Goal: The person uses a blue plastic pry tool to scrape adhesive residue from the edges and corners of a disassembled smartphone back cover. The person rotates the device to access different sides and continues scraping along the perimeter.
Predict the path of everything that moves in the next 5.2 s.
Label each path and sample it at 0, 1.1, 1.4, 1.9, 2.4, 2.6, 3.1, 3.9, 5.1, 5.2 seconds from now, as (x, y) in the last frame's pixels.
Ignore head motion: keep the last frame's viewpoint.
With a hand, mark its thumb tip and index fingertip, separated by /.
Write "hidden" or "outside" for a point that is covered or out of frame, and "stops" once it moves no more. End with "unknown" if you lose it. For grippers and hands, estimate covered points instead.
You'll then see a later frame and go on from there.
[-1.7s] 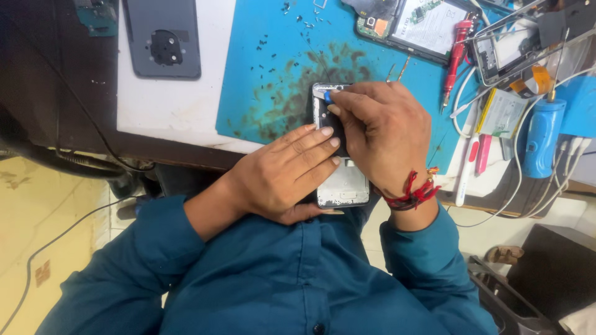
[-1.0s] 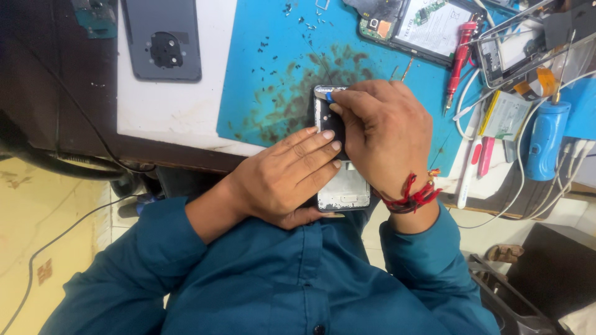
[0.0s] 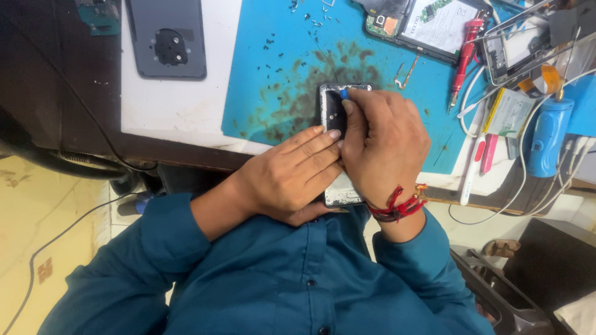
disassembled silver and black phone frame: (347, 144) (326, 141) (338, 140) (359, 118) (358, 121) (357, 122) (358, 117) (364, 111) stops
blue plastic pry tool: (368, 113) (345, 132) (367, 144) (351, 136) (343, 135) hidden hidden hidden hidden hidden
left hand: (340, 202)/(344, 158) (298, 183)/(286, 121) (310, 138)/(373, 48) (302, 142)/(308, 84) (301, 134)/(311, 89) (299, 136)/(309, 90) (306, 135)/(314, 82) (306, 133)/(314, 80) (309, 133)/(311, 78) (310, 132)/(310, 77)
right hand: (351, 99)/(352, 89) (320, 107)/(320, 90) (348, 122)/(350, 107) (322, 123)/(321, 113) (318, 125)/(316, 115) (316, 125)/(313, 119) (321, 125)/(315, 117) (327, 128)/(319, 121) (334, 134)/(313, 122) (334, 133)/(313, 122)

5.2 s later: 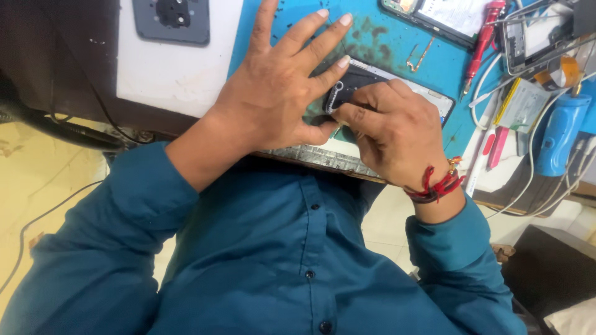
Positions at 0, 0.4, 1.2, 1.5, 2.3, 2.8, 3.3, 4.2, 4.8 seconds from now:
disassembled silver and black phone frame: (389, 102) (389, 105) (386, 111) (387, 111) (386, 111) (388, 113) stops
left hand: (330, 122)/(333, 66) (332, 125)/(334, 69) (332, 126)/(336, 75) (333, 128)/(337, 78) (336, 128)/(339, 79) (336, 128)/(338, 80) (340, 131)/(341, 78) stops
right hand: (354, 124)/(336, 112) (354, 126)/(333, 112) (349, 118)/(349, 109) (345, 122)/(343, 114) (346, 120)/(348, 112) (347, 123)/(346, 114) stops

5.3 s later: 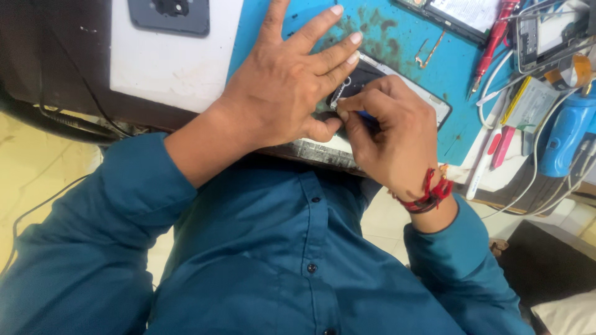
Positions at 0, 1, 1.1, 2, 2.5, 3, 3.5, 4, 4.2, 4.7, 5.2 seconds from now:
disassembled silver and black phone frame: (389, 103) (390, 103) (390, 102) (392, 108) (385, 112) (379, 119) (376, 118) (368, 119) (360, 120) (351, 122) (350, 119)
blue plastic pry tool: (372, 120) (369, 121) (370, 121) (414, 119) (410, 124) (407, 130) (402, 124) (416, 156) (413, 164) (390, 103) (379, 90)
left hand: (337, 120)/(341, 60) (330, 119)/(340, 60) (333, 120)/(339, 59) (341, 110)/(307, 111) (318, 98)/(299, 109) (314, 82)/(282, 102) (319, 68)/(316, 61) (337, 120)/(321, 101) (345, 197)/(341, 123) (343, 188)/(337, 107) (347, 182)/(335, 108)
right hand: (347, 115)/(343, 105) (345, 113)/(343, 103) (345, 113)/(343, 105) (357, 135)/(406, 81) (351, 131)/(399, 93) (343, 133)/(398, 101) (336, 119)/(404, 97) (379, 133)/(406, 123) (380, 140)/(398, 131) (371, 84)/(377, 73) (357, 63)/(360, 56)

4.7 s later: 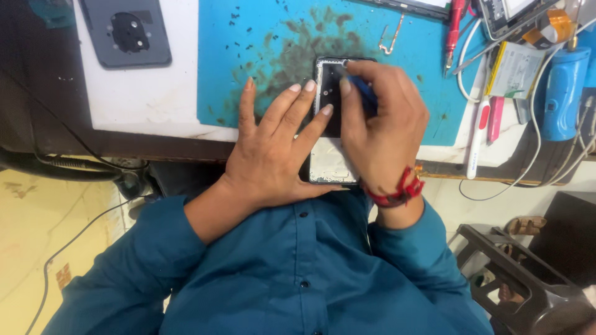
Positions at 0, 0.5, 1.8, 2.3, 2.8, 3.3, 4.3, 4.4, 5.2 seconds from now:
disassembled silver and black phone frame: (341, 121) (338, 119) (338, 122) (339, 122) (338, 123) (337, 124) (346, 115) (353, 96) (332, 67)
blue plastic pry tool: (370, 97) (357, 86) hidden hidden hidden hidden (356, 184) (354, 180) (371, 203)
left hand: (343, 186)/(325, 108) (345, 179)/(323, 110) (348, 185)/(325, 110) (345, 186)/(324, 112) (342, 185)/(324, 112) (344, 187)/(323, 113) (361, 216)/(361, 90) (381, 191)/(382, 78) (241, 16)/(354, 12)
right hand: (348, 82)/(351, 71) (332, 65)/(333, 58) (332, 67)/(329, 57) (341, 74)/(331, 69) (334, 65)/(334, 61) (338, 75)/(331, 70) (350, 141)/(326, 119) (355, 132)/(333, 125) (372, 182)/(357, 171)

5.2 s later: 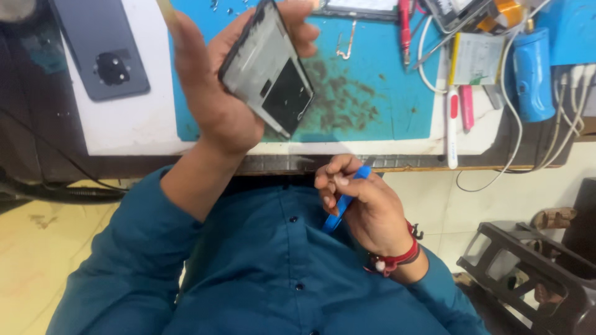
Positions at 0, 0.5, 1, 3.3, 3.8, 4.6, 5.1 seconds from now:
disassembled silver and black phone frame: (269, 73) (275, 59) (283, 62) (271, 84) (278, 92) (276, 107) (275, 116)
blue plastic pry tool: (346, 198) (364, 117) (356, 109) (372, 107) (354, 106) (356, 106) (370, 121)
left hand: (170, 39)/(287, 23) (231, 4)/(287, 12) (254, 14)/(304, 32) (246, 69)/(259, 51) (250, 67)/(288, 67) (247, 151)/(282, 50) (244, 175)/(283, 63)
right hand: (343, 177)/(331, 169) (344, 115)/(342, 94) (339, 119)/(321, 94) (339, 113)/(319, 101) (335, 105)/(327, 101) (337, 104)/(338, 93) (327, 120)/(323, 113)

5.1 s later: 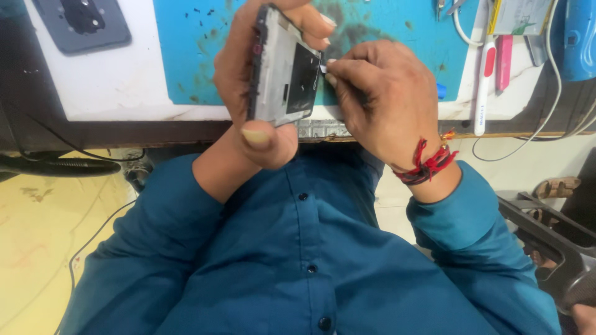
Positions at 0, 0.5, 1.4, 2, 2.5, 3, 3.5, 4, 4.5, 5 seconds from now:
disassembled silver and black phone frame: (289, 71) (300, 70) (301, 62) (295, 55) (245, 42) (265, 17) (322, 113) (317, 119) stops
blue plastic pry tool: (391, 81) (386, 78) (393, 74) (392, 72) (367, 145) (339, 156) (383, 137) (414, 87) (387, 82) (361, 77)
left hand: (254, 145)/(295, 2) (295, 137)/(318, 0) (291, 125)/outside (247, 99)/outside (130, 102)/outside (166, 123)/outside (233, 110)/(320, 60) (278, 93)/(348, 120) (279, 96)/(339, 116) (281, 95)/(338, 113)
right hand: (340, 81)/(336, 72) (342, 76)/(331, 65) (334, 76)/(330, 65) (339, 81)/(329, 59) (374, 113)/(358, 84) (399, 87)/(357, 45) (372, 78)/(349, 86) (392, 79)/(394, 55) (317, 60)/(318, 40) (310, 64)/(299, 55)

